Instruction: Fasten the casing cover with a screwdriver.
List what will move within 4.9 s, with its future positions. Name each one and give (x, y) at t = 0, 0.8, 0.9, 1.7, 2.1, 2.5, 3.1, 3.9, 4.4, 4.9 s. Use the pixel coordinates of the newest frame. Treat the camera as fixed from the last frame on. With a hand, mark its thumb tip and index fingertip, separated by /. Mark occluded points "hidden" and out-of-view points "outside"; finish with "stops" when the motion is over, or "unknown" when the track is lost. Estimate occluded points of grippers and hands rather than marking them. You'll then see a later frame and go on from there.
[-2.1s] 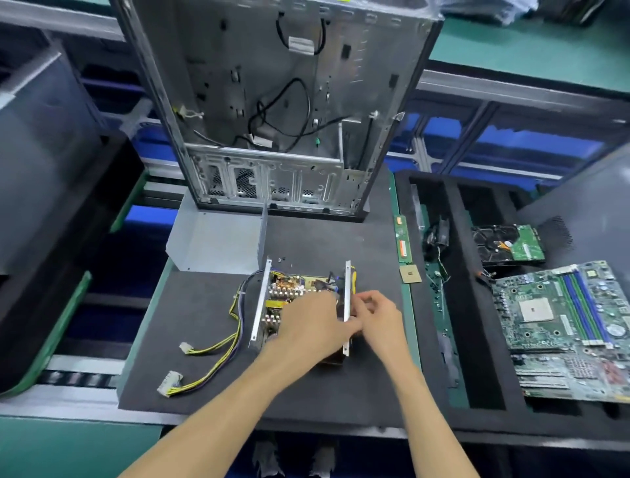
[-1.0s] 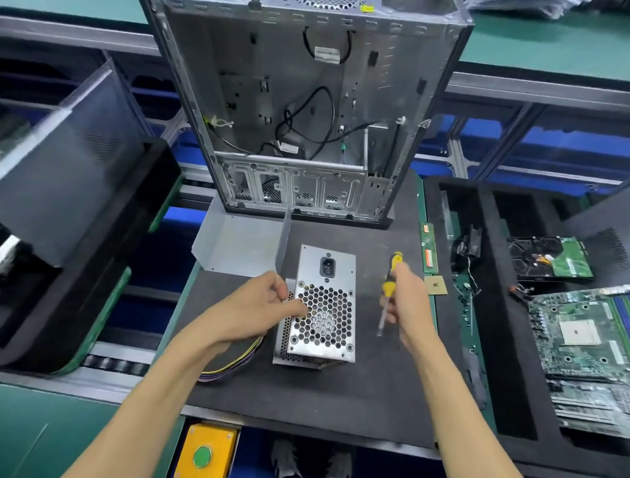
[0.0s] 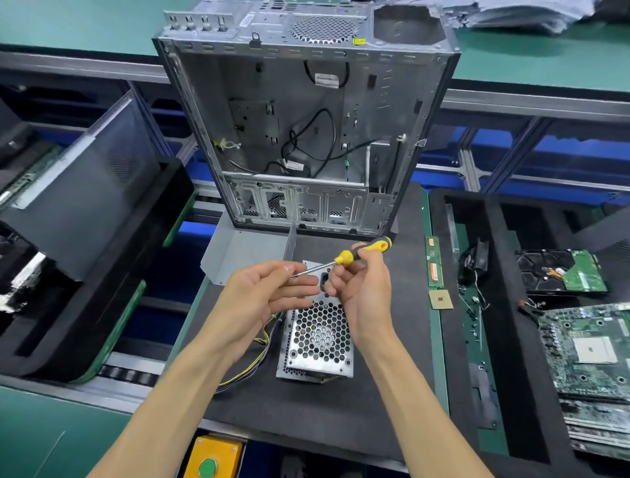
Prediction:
yellow and black screwdriver: (345, 257) (347, 258) (346, 257) (352, 257) (360, 261) (361, 261) (357, 260) (353, 263) stops
small dark screw: (294, 275) (291, 263) (288, 260) (303, 258) (299, 259) (301, 260) (297, 263) (293, 274) (291, 277) (291, 279)
left hand: (290, 268)/(304, 270) (284, 260)/(288, 261) (283, 256)/(286, 258) (299, 250)/(304, 251) (295, 284)/(285, 298) (312, 329)/(317, 327) (304, 325)/(313, 317) (299, 325)/(310, 314) (291, 324)/(306, 318) (295, 338)/(310, 330)
right hand: (354, 252)/(350, 253) (355, 258)/(354, 256) (354, 257)/(352, 257) (359, 260)/(357, 260) (368, 262)/(368, 259) (370, 261)/(369, 260) (366, 258)/(365, 255) (362, 260)/(359, 258) stops

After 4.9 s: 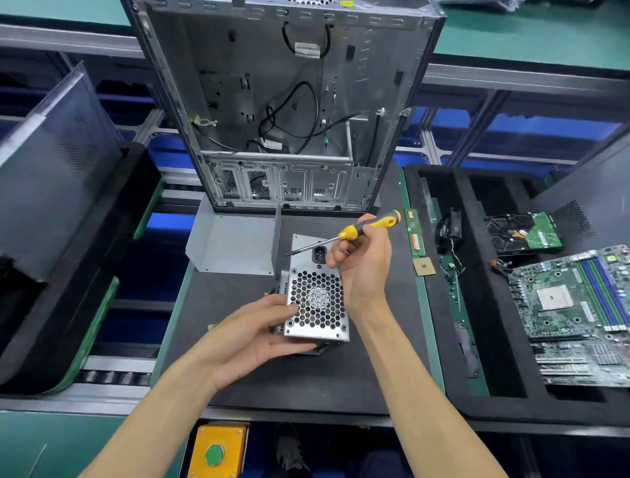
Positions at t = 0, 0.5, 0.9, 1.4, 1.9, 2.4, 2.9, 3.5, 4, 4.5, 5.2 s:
yellow and black screwdriver: (349, 233) (349, 233) (348, 232) (349, 232) (348, 232) (341, 224) (326, 226) (307, 228) (291, 224) (297, 230) (288, 228)
small dark screw: (289, 254) (289, 255) (288, 256) (288, 255) (289, 256) (293, 265) (292, 269) (291, 271) (289, 272) (285, 273) (281, 274)
left hand: (301, 310)/(311, 303) (291, 310)/(311, 299) (289, 311)/(307, 301) (292, 293)/(309, 288) (303, 316)/(306, 290) (302, 316)/(304, 291) (303, 315)/(306, 291) (302, 316)/(302, 289) (303, 317)/(304, 291) (302, 317)/(302, 292) (297, 318)/(301, 294)
right hand: (357, 231)/(355, 229) (355, 230)/(353, 227) (355, 231)/(352, 228) (355, 231)/(353, 230) (356, 231)/(353, 228) (350, 213)/(349, 201) (320, 220)/(322, 210) (285, 217)/(301, 222) (296, 190)/(274, 172) (286, 190)/(293, 189) (292, 190)/(264, 167)

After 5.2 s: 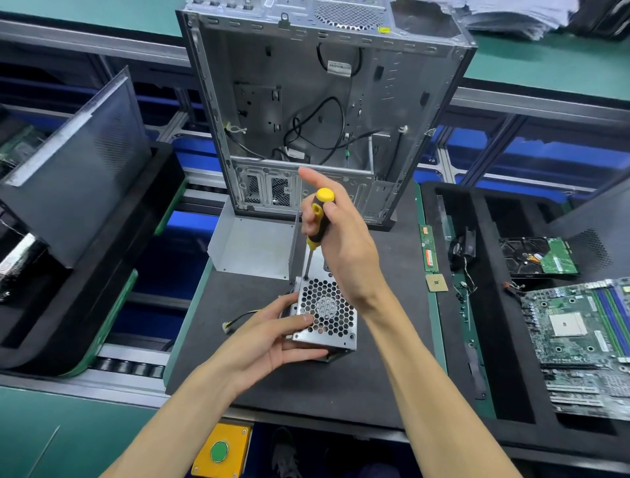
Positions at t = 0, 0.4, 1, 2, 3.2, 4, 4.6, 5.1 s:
yellow and black screwdriver: (315, 235) (315, 236) (318, 236) (412, 255) (585, 330) (575, 341) (566, 309) (518, 278)
small dark screw: hidden hidden hidden hidden hidden hidden (512, 319) (478, 284)
left hand: (314, 322)/(317, 299) (314, 321)/(315, 298) (311, 322)/(313, 297) (324, 262)/(316, 248) (482, 333)/(497, 330) (482, 355)/(479, 349) (509, 317)/(509, 316) (473, 284)/(475, 284)
right hand: (322, 199)/(298, 176) (298, 214)/(313, 204) (300, 210)/(324, 210) (447, 208)/(444, 219) (609, 294)/(608, 306) (592, 307)/(590, 316) (589, 285)/(603, 297) (550, 256)/(562, 270)

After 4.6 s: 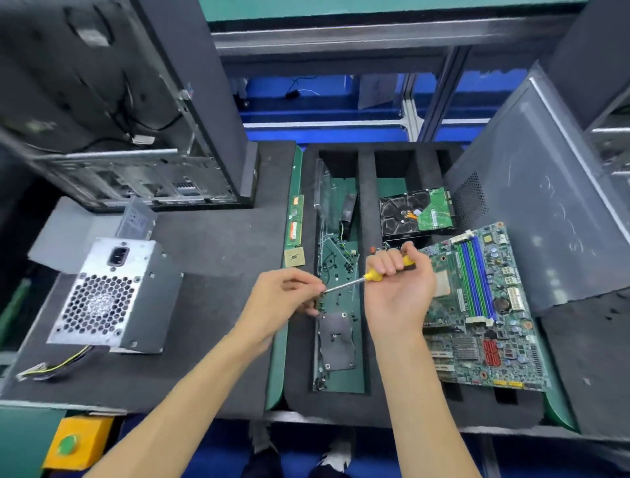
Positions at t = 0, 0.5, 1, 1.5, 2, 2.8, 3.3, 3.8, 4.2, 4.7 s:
silver power supply unit: (116, 295) (116, 295) (116, 295) (116, 295) (128, 297) (127, 298) (137, 311) (143, 310) (147, 313) (153, 312)
yellow and black screwdriver: (372, 276) (269, 252) (186, 253) (105, 259) (27, 288) outside outside outside outside outside
small dark screw: (323, 293) (198, 268) (103, 266) (60, 299) outside outside hidden hidden hidden hidden
left hand: (319, 291)/(320, 290) (192, 269)/(194, 268) (102, 270)/(94, 268) (53, 309)/(68, 319) (67, 345)/(76, 322) (63, 344)/(66, 325) (67, 346)/(77, 326) (69, 347)/(89, 328) stops
right hand: (399, 245)/(406, 258) (301, 223)/(300, 239) (211, 226)/(209, 240) (145, 202)/(109, 224) (42, 221)/(33, 251) outside outside outside outside outside

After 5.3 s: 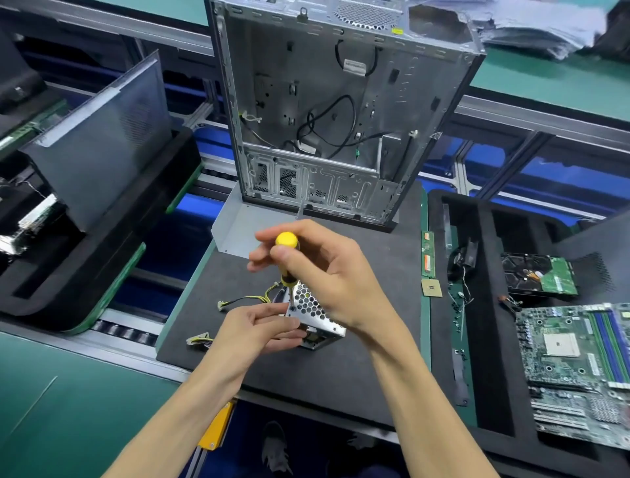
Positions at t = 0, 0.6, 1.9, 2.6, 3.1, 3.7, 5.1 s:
silver power supply unit: (310, 309) (305, 309) (321, 285) stops
yellow and black screwdriver: (288, 271) (299, 273) (619, 392) (591, 380) (583, 362) (567, 332) (444, 310)
small dark screw: hidden hidden hidden hidden hidden (516, 330) (373, 305)
left hand: (300, 323)/(290, 308) (298, 323)/(288, 306) (473, 345)/(481, 337) (464, 354)/(462, 356) (473, 343)/(475, 342) (518, 338)/(515, 333) (379, 311)/(377, 287)
right hand: (275, 246)/(261, 237) (269, 239)/(314, 253) outside (618, 352)/(629, 370) (608, 337)/(618, 352) (606, 319)/(626, 335) (481, 300)/(492, 315)

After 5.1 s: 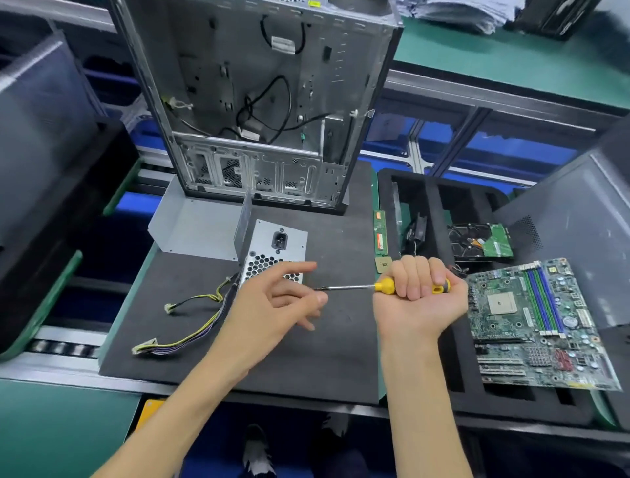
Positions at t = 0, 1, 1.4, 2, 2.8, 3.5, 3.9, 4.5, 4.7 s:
silver power supply unit: (273, 256) (275, 277) (274, 277) (275, 277) (262, 276) (244, 278) stops
yellow and black screwdriver: (385, 286) (322, 292) (293, 285) (298, 274) (306, 278) (399, 274) (500, 319) (498, 321) (494, 314)
small dark screw: (318, 289) (285, 314) (277, 319) (282, 319) hidden hidden hidden hidden hidden
grey metal backplate: (418, 348) (418, 348) (418, 348) (418, 348) (418, 348) (418, 348) (418, 348) (413, 307) (423, 285)
left hand: (321, 294)/(318, 271) (263, 297)/(252, 289) (263, 297)/(253, 290) (262, 296)/(253, 288) (261, 299)/(250, 290) (277, 290)/(249, 270) (435, 341)/(441, 331) (422, 340)/(419, 317) (426, 305)/(422, 293)
right hand: (417, 271)/(427, 285) (349, 246)/(346, 278) (310, 244)/(284, 265) (302, 235)/(279, 230) (282, 254)/(304, 254) (410, 227)/(411, 239) (525, 284)/(535, 298) (514, 290)/(525, 301) (512, 285)/(522, 296)

